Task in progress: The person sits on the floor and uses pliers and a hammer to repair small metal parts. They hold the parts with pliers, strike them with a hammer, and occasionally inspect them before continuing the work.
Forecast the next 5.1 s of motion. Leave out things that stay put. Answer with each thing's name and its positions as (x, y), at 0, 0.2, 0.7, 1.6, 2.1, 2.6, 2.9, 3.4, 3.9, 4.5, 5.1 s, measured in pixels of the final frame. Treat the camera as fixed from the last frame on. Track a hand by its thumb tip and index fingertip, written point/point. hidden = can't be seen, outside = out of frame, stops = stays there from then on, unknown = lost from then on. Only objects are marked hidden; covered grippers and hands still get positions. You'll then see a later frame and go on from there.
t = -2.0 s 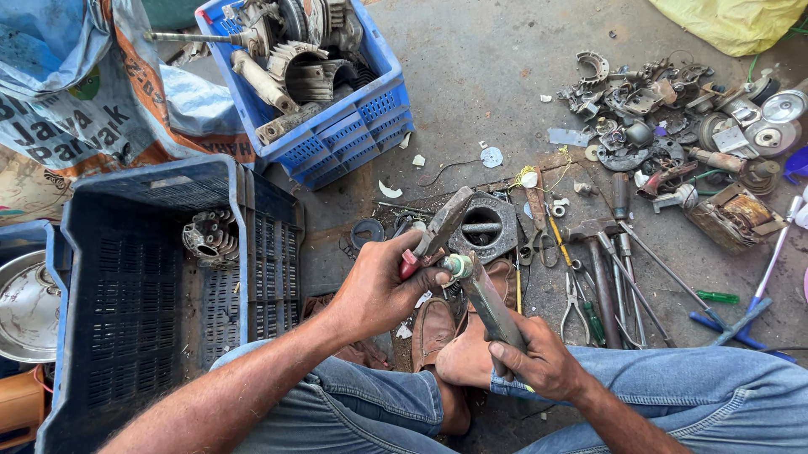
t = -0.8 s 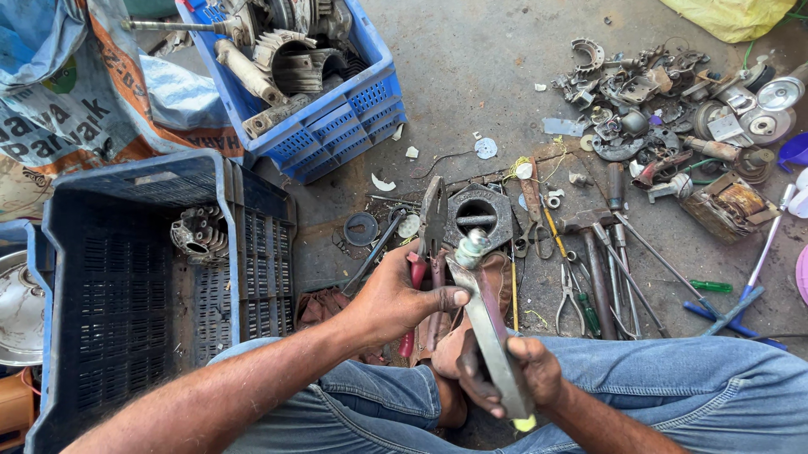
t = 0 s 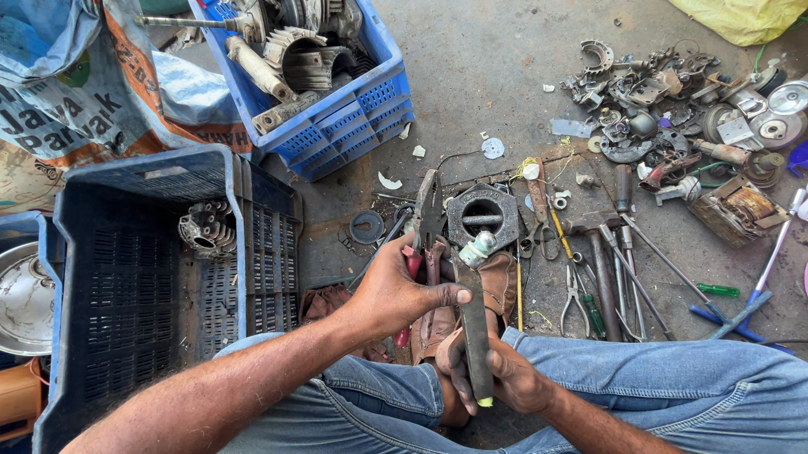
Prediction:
red-handled pliers: (422, 240) (422, 240) (420, 240) (458, 302) (465, 329) (465, 324) (471, 319) (466, 315) (448, 284) stops
flat metal bar with yellow tip: (475, 330) (471, 331) (467, 329) (437, 353) (461, 343) (461, 335) (349, 322) (340, 325) (416, 334) (411, 337) (409, 338)
small greenish metal fitting: (477, 248) (476, 250) (472, 249) (508, 310) hidden hidden hidden hidden (495, 299) stops
left hand: (467, 296)/(455, 259) (464, 294)/(455, 257) (458, 287)/(453, 251) (459, 354)/(450, 318) (449, 361)/(451, 320) (444, 346)/(447, 314) (441, 338)/(444, 306) (440, 329)/(436, 304) (453, 316)/(431, 303) stops
right hand: (501, 348)/(453, 364) (497, 352)/(451, 364) (489, 352)/(446, 366) (508, 329)/(511, 296) (497, 351)/(484, 318) (490, 345)/(481, 317) (490, 337)/(481, 311) (476, 326)/(469, 308) (493, 321)/(510, 282) (493, 318)/(503, 290) (488, 318)/(499, 287)

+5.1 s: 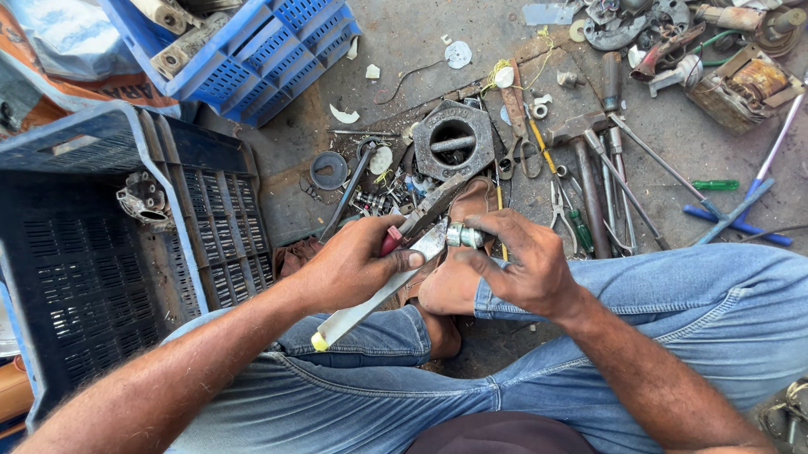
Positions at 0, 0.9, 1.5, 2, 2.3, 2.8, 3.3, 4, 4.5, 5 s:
red-handled pliers: (414, 224) (405, 219) (420, 253) (420, 258) (421, 258) (414, 250) (407, 227) (405, 221) (421, 227) (406, 251)
flat metal bar with yellow tip: (383, 288) (386, 285) (404, 310) (414, 301) (413, 302) (409, 298) (413, 274) (407, 266) (407, 274) (402, 279)
small greenish metal fitting: (466, 236) (458, 229) (471, 262) (477, 263) (475, 265) (476, 260) (489, 231) (490, 217) (476, 231) (452, 199)
left hand: (421, 261)/(408, 248) (415, 256)/(416, 251) (425, 267)/(413, 267) (423, 317)/(422, 282) (422, 316)/(421, 283) (420, 313)/(410, 280) (419, 300)/(422, 252) (425, 295)/(423, 240) (415, 302)/(423, 241) (414, 300)/(430, 260)
right hand: (463, 256)/(471, 221) (472, 253)/(472, 218) (466, 282)/(476, 252) (466, 281)/(481, 253) (466, 285)/(478, 258) (471, 280)/(481, 253) (491, 248)/(494, 223) (491, 236)/(495, 209) (477, 246)/(480, 221) (460, 255)/(415, 239)

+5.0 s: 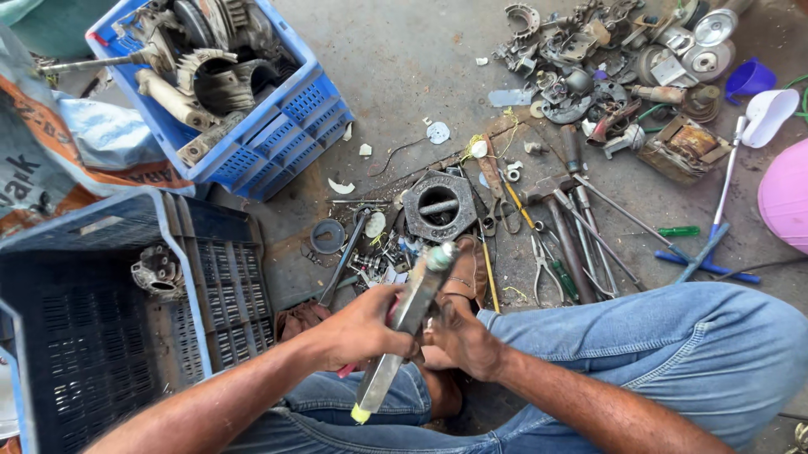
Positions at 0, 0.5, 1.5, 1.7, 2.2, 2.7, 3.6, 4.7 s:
red-handled pliers: (401, 306) (432, 308) (442, 263) (441, 262) (438, 267) (452, 273) (443, 270) (449, 249)
flat metal bar with yellow tip: (399, 334) (389, 318) (397, 244) (400, 245) (400, 244) (413, 255) (404, 249) (403, 271)
small greenish metal fitting: (441, 256) (430, 238) (439, 211) (441, 211) (429, 224) (449, 233) (436, 229) (445, 206)
left hand: (410, 353)/(424, 315) (408, 313)/(416, 302) (400, 279)/(379, 248) (401, 285)/(379, 251) (386, 282)/(371, 259) (395, 290)/(383, 266) (394, 280)/(374, 265) (401, 275)/(410, 294)
right hand: (451, 307)/(410, 296) (451, 282)/(412, 277) (442, 310)/(432, 280) (439, 312)/(436, 269) (450, 309)/(434, 279) (445, 307)/(427, 281) (459, 321)/(437, 270) (449, 281)/(436, 259)

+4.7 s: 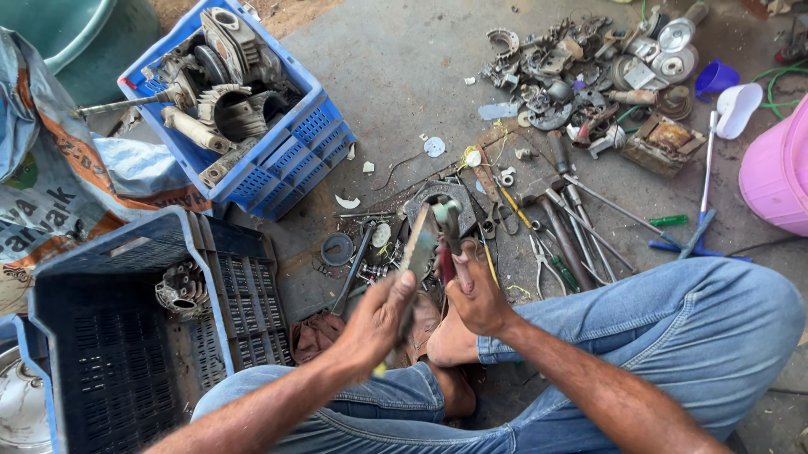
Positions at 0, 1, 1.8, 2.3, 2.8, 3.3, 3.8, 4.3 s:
red-handled pliers: (452, 252) (452, 269) (518, 197) (514, 232) (489, 297) (479, 279) (466, 271) (481, 264)
flat metal bar with yellow tip: (410, 271) (348, 206) (484, 270) (425, 256) (439, 237) (415, 246) (411, 235) (404, 244)
small greenish metal fitting: (446, 211) (435, 237) (506, 159) (514, 182) (464, 251) (448, 246) (452, 241) (455, 236)
left hand: (409, 274)/(418, 295) (292, 146)/(295, 158) (500, 339)/(502, 327) (446, 309)/(444, 280) (489, 267)/(460, 224) (467, 254)/(444, 225) (459, 248)/(443, 222) (465, 258)/(450, 234)
right hand: (455, 283)/(441, 263) (464, 313)/(450, 285) (517, 238)/(502, 207) (528, 291)/(481, 255) (526, 340)/(467, 320) (499, 319)/(462, 296) (480, 305)/(461, 283) (473, 286)/(475, 240)

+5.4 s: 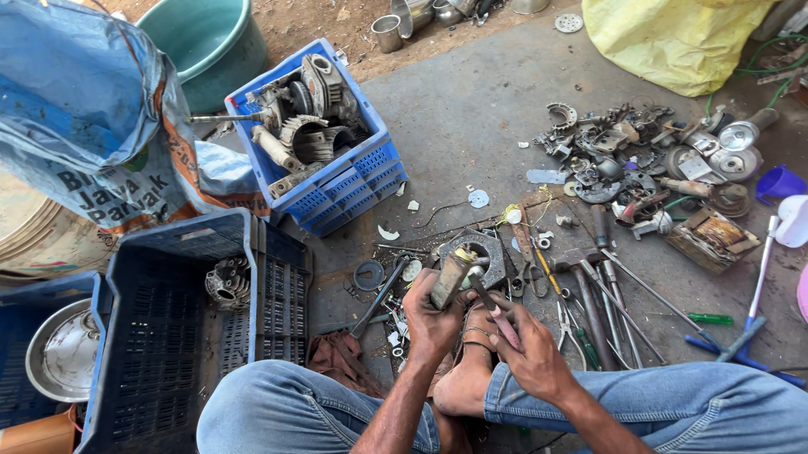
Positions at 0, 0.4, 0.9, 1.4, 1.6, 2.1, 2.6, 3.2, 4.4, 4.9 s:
red-handled pliers: (496, 314) (523, 297) (533, 312) (548, 335) stops
flat metal bar with yellow tip: (449, 279) (405, 261) (445, 270) (312, 191) (311, 201) (331, 218) (338, 222) (343, 222) (332, 223) (339, 225)
small greenish metal fitting: (472, 276) (452, 270) (483, 304) (515, 246) (508, 234) (484, 251) (416, 253) (431, 259) hidden (501, 269)
left hand: (474, 289)/(456, 282) (447, 276)/(449, 271) (492, 313)/(484, 293) (356, 249)/(352, 238) (350, 243)/(348, 235) (360, 265)/(354, 257) (364, 270)/(360, 261) (365, 271)/(360, 260) (366, 267)/(364, 250) (360, 278)/(357, 266)
right hand: (494, 340)/(494, 304) (537, 326)/(536, 311) (509, 303)/(495, 288) (520, 250)/(525, 239) (515, 246)/(527, 236) (504, 270)/(511, 255) (489, 277)/(480, 254) (510, 277)/(486, 279) (523, 263)/(532, 273) (520, 268)/(518, 267)

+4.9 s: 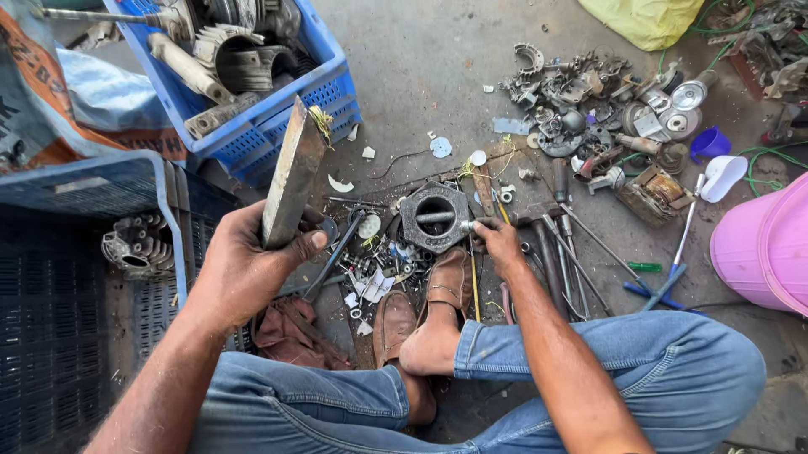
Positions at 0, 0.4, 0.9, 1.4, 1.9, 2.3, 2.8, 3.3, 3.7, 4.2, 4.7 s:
small greenish metal fitting: (468, 226) (459, 223) (436, 200) (429, 174) hidden hidden hidden (413, 180) stops
hammer: (548, 255) (548, 255) (548, 255) (548, 255) (548, 255) (548, 255) (543, 248) (515, 206) (459, 180) (488, 190) (511, 212)
right hand: (473, 220)/(470, 219) (466, 229)/(471, 217) (451, 217)/(457, 204) (450, 204)/(454, 189) (512, 210)/(525, 204) (535, 253)/(570, 248) (542, 271)/(560, 264) (532, 233)/(552, 226) (499, 214)/(507, 188) (507, 219)/(518, 195) (525, 223)/(522, 233)

